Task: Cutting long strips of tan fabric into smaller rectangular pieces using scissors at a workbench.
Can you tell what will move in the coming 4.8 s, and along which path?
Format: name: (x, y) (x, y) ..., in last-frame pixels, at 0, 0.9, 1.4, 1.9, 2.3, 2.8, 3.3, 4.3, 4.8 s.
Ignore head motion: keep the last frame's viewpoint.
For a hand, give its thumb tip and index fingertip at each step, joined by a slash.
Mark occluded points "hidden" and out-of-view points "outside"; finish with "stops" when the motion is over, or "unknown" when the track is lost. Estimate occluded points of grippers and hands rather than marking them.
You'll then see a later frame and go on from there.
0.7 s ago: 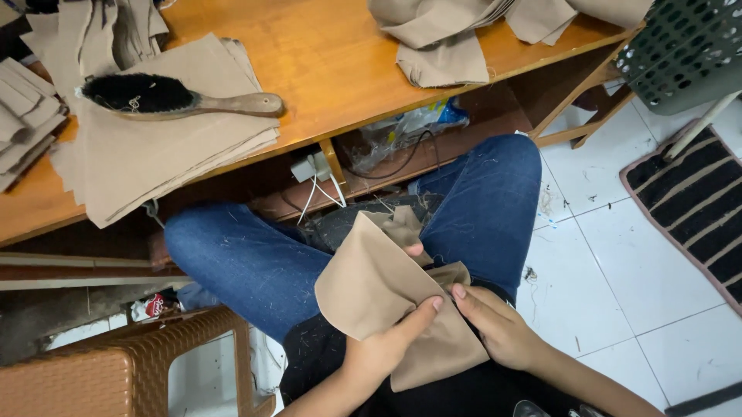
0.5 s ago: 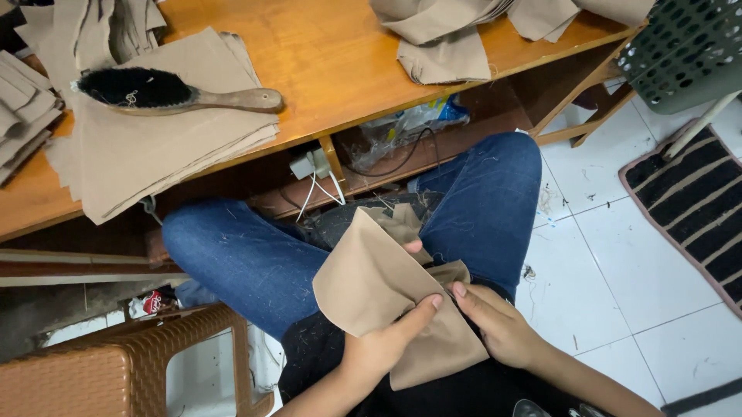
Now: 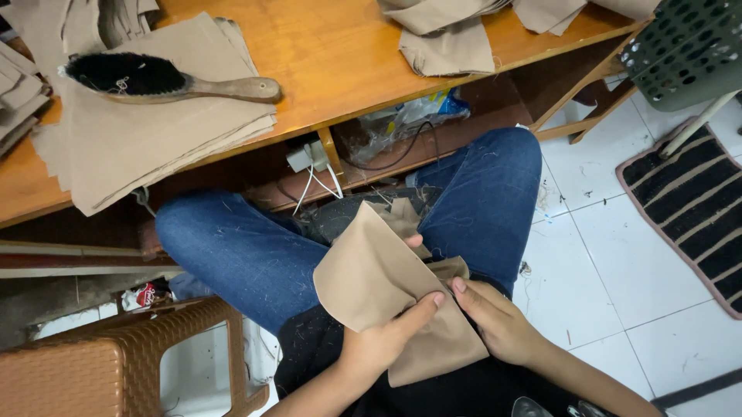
left hand: (437, 293)/(414, 242) (436, 294)/(411, 242) (436, 294)/(411, 243) (438, 296)/(414, 241) (442, 300)/(415, 240) (442, 302)/(417, 240) (444, 301)/(416, 239) (430, 292)/(419, 283) (436, 294)/(426, 278)
right hand: (456, 281)/(438, 319) (453, 280)/(439, 323) (452, 280)/(435, 319) (456, 276)/(423, 297) (453, 276)/(435, 316) (452, 276)/(431, 315) (452, 276)/(425, 312) (461, 271)/(459, 311) (463, 272)/(439, 291)

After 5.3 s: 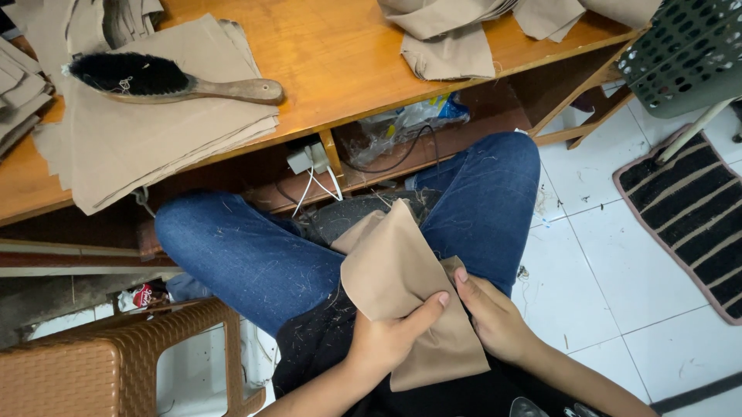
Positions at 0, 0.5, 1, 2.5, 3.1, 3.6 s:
right hand: (458, 270)/(430, 302) (458, 269)/(438, 309) (458, 269)/(441, 312) (462, 265)/(429, 284) (460, 263)/(423, 290) (472, 282)/(449, 294)

